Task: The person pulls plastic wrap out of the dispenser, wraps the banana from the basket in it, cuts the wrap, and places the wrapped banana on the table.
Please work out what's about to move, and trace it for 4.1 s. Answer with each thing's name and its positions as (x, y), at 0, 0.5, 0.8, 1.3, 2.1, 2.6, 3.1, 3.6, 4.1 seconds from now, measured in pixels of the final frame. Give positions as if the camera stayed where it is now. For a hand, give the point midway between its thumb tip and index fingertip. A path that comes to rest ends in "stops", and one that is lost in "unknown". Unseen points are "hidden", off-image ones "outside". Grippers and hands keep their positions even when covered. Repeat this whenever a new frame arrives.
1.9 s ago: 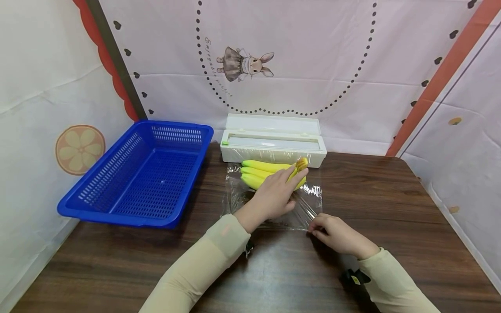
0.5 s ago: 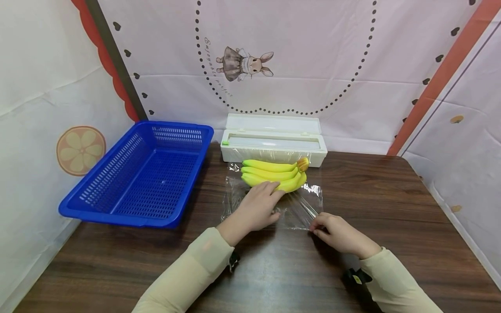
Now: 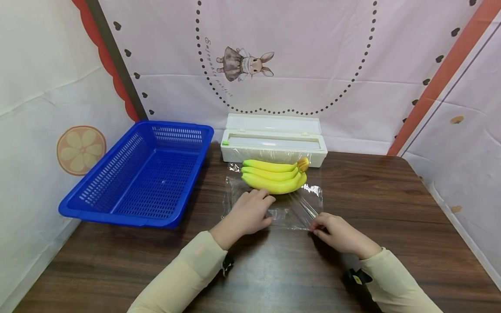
clear plastic wrap sheet: (275, 197) (274, 198) (274, 198) (274, 198) (274, 197) (275, 195) (275, 190) (275, 182) (276, 177)
left hand: (270, 209) (256, 222) (251, 224) (239, 227) (232, 224) (232, 217) (234, 206) (236, 191) (238, 175)
right hand: (311, 232) (311, 232) (310, 232) (311, 232) (312, 231) (314, 226) (318, 215) (318, 201) (315, 184)

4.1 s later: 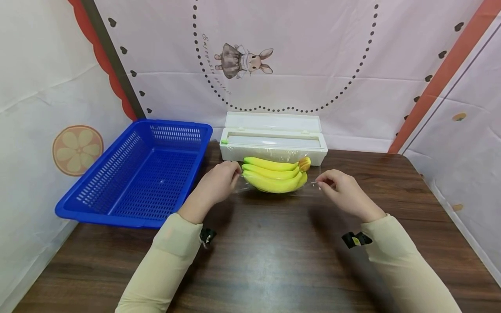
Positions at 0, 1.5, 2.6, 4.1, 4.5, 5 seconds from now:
left hand: (237, 174) (238, 168) (237, 163) (268, 186) (267, 187) (269, 183)
right hand: (316, 184) (307, 179) (314, 178) (285, 184) (275, 185) (278, 186)

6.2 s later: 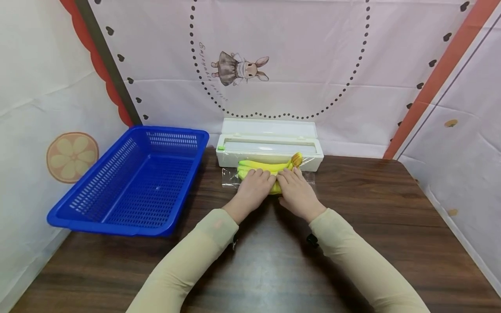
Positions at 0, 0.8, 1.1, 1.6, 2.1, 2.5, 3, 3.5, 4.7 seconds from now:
bunch of yellow bananas: (272, 177) (270, 176) (270, 175) (271, 180) (272, 184) (273, 187) (274, 192) stops
clear plastic wrap sheet: (271, 175) (270, 174) (270, 173) (271, 177) (272, 181) (273, 183) (273, 188) stops
left hand: (266, 182) (264, 184) (264, 179) (266, 186) (266, 188) (268, 190) (269, 192) (269, 196) (271, 187)

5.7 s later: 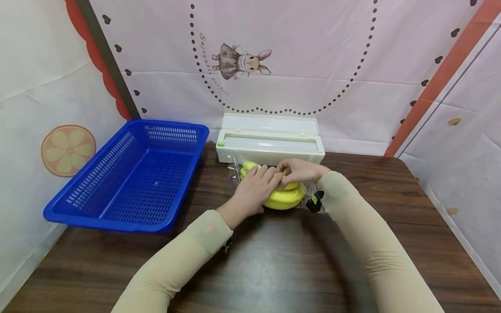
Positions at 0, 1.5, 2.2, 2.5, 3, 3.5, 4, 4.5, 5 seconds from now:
left hand: (269, 194) (267, 186) (267, 183) (267, 183) (269, 183) (270, 187) (270, 190) (270, 190) (270, 186)

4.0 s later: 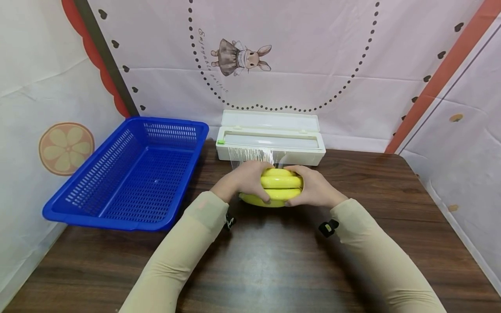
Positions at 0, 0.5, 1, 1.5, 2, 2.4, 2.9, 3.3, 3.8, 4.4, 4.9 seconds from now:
bunch of yellow bananas: (275, 187) (273, 189) (273, 187) (273, 183) (275, 179) (276, 177) (276, 173) stops
clear plastic wrap sheet: (273, 179) (273, 179) (273, 179) (272, 176) (274, 175) (275, 174) (276, 171) stops
left hand: (271, 188) (270, 188) (270, 184) (265, 173) (272, 179) (271, 181) (272, 177) (270, 173) stops
right hand: (282, 186) (280, 185) (278, 183) (279, 184) (279, 179) (278, 175) (280, 173) (278, 174) (280, 169) (279, 168) (280, 172)

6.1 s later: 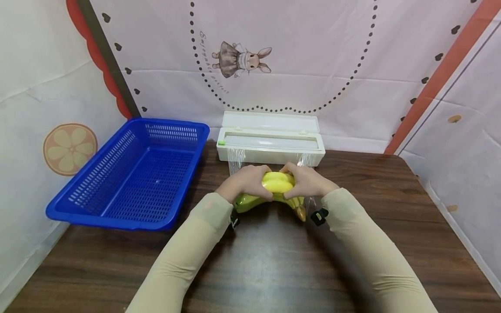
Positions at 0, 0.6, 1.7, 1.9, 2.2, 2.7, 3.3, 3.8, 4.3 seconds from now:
left hand: (269, 187) (269, 184) (267, 176) (267, 175) (266, 173) (256, 164) (244, 158) (236, 154) (232, 152)
right hand: (280, 185) (277, 186) (276, 179) (275, 179) (273, 178) (268, 175) (261, 170) (257, 163) (251, 158)

